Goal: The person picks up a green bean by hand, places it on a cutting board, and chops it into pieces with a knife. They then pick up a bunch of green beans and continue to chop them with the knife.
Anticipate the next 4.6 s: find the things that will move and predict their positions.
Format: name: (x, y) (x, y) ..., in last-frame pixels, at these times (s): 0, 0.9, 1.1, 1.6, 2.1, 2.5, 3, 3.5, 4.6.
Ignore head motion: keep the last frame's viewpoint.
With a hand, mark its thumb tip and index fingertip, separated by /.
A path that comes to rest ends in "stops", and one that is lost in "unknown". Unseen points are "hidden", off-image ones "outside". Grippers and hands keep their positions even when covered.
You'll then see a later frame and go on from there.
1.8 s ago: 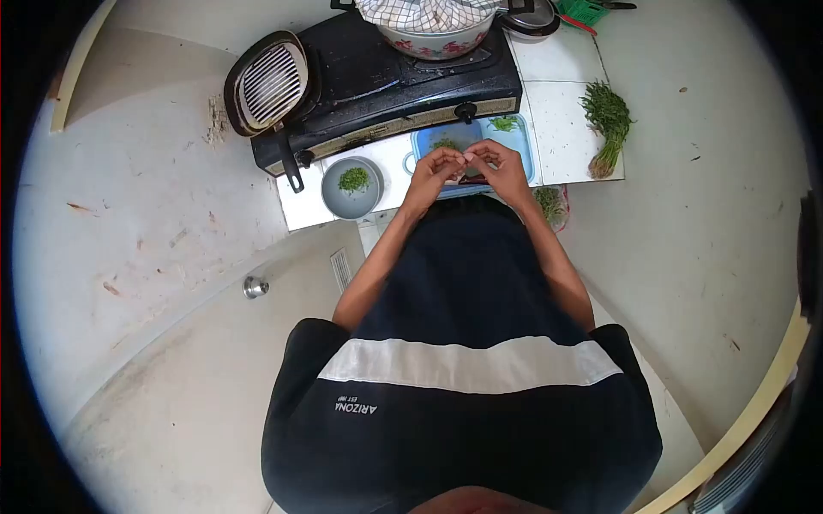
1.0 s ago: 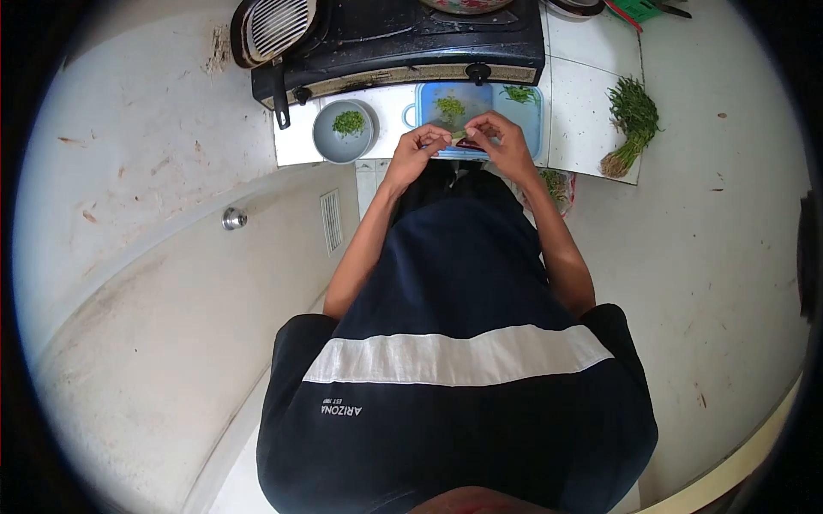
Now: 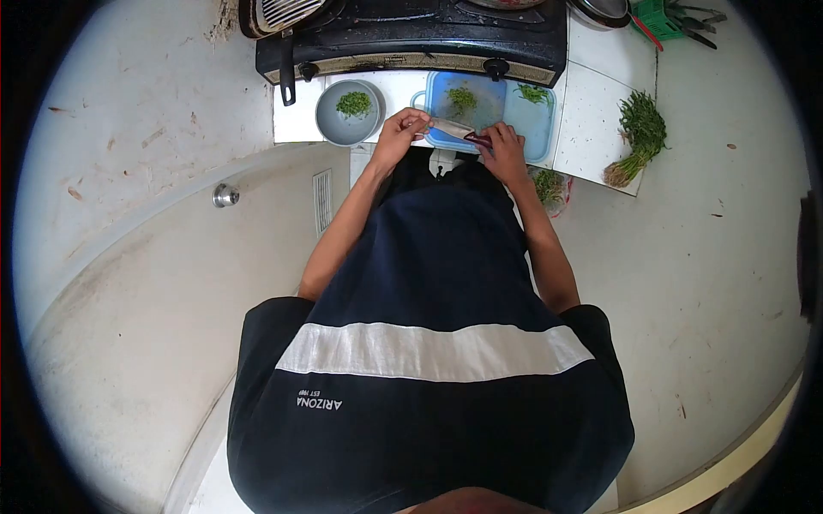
knife with dark red handle: (464, 134) (476, 142) (482, 127) (477, 137) (477, 119) (479, 109) (480, 117) (477, 140) (468, 139)
small bunch of green beans: (423, 125) (409, 137) (412, 136) (416, 136) (420, 136) (420, 137) (428, 125) (449, 118) (449, 123)
left hand: (426, 119)/(430, 119) (410, 130)/(413, 129) (414, 130)/(417, 129) (420, 129)/(423, 129) (425, 132)/(426, 131) (424, 134)/(426, 132) (434, 124)/(435, 121) (449, 125)/(450, 120) (450, 132)/(455, 126)
right hand: (479, 147)/(484, 134) (495, 153)/(492, 142) (500, 137)/(497, 127) (496, 149)/(495, 137) (498, 132)/(496, 122) (500, 123)/(497, 112) (497, 130)/(499, 122) (485, 156)/(494, 151) (475, 157)/(485, 151)

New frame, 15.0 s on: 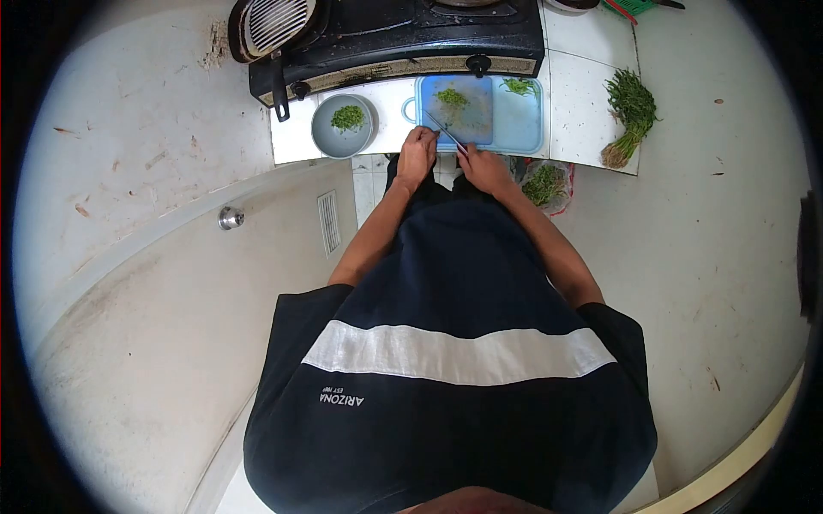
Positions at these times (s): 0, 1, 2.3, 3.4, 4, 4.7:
left hand: (433, 140)/(437, 135) (433, 138)/(437, 132) (436, 133)/(426, 134) (435, 135)/(419, 141) stops

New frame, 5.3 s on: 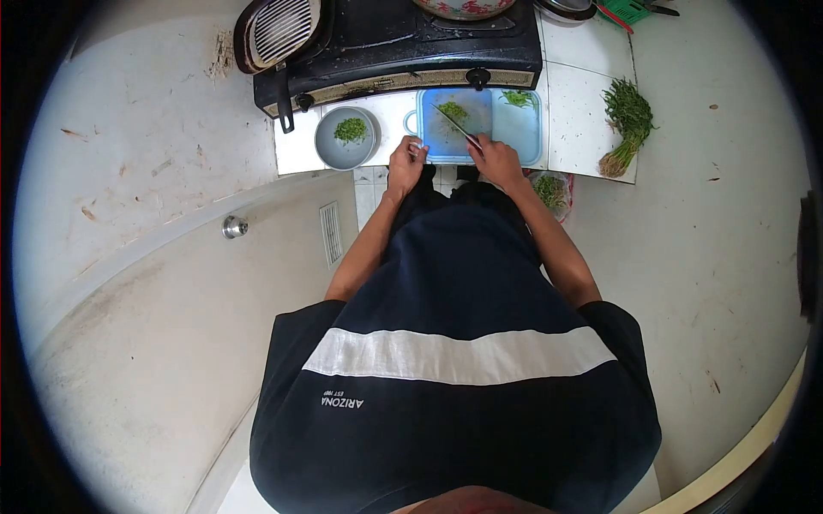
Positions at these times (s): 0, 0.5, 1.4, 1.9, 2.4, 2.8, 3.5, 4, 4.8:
left hand: (428, 148)/(421, 144) (443, 142)/(446, 113) (408, 173)/(398, 149) (412, 162)/(405, 139) (430, 139)/(436, 121) (452, 138)/(458, 130) (532, 110)/(534, 102) (530, 106)/(531, 101) (536, 103)/(535, 101)
right hand: (470, 147)/(480, 144) (481, 156)/(488, 150) (483, 143)/(487, 133) (479, 130)/(485, 123) (473, 148)/(478, 137) (496, 152)/(505, 148) (528, 177)/(530, 175) (555, 190)/(556, 188) (557, 142)/(559, 137)

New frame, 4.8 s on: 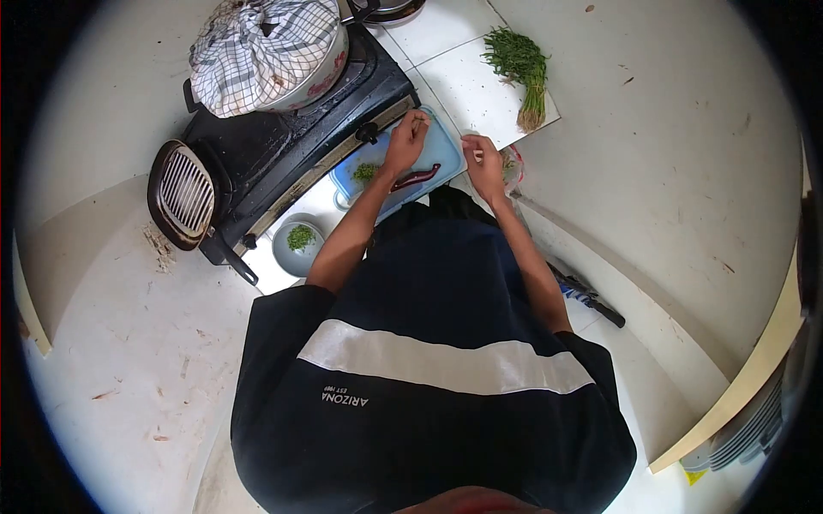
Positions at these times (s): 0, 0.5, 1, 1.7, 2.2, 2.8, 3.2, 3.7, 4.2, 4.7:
small bunch of green beans: (423, 120) (426, 121) (426, 116) (425, 136) (407, 163) (412, 189) (403, 177) (408, 177) (397, 218) (370, 239)
left hand: (427, 122)/(426, 119) (432, 125)/(428, 116) (423, 128)/(424, 123) (424, 144)/(425, 131) (402, 169)/(407, 166) (405, 201)/(410, 196) (388, 190)/(393, 184) (415, 183)/(411, 169) (399, 213)/(400, 211) (367, 234)/(367, 232)
right hand: (466, 145)/(465, 138) (434, 120)/(433, 116) (436, 107)/(434, 104) (430, 137)/(428, 130) (409, 164)/(405, 155) (416, 195)/(416, 189) (426, 173)/(424, 169) (418, 179)/(413, 171) (412, 189)/(406, 173) (411, 191)/(402, 180)

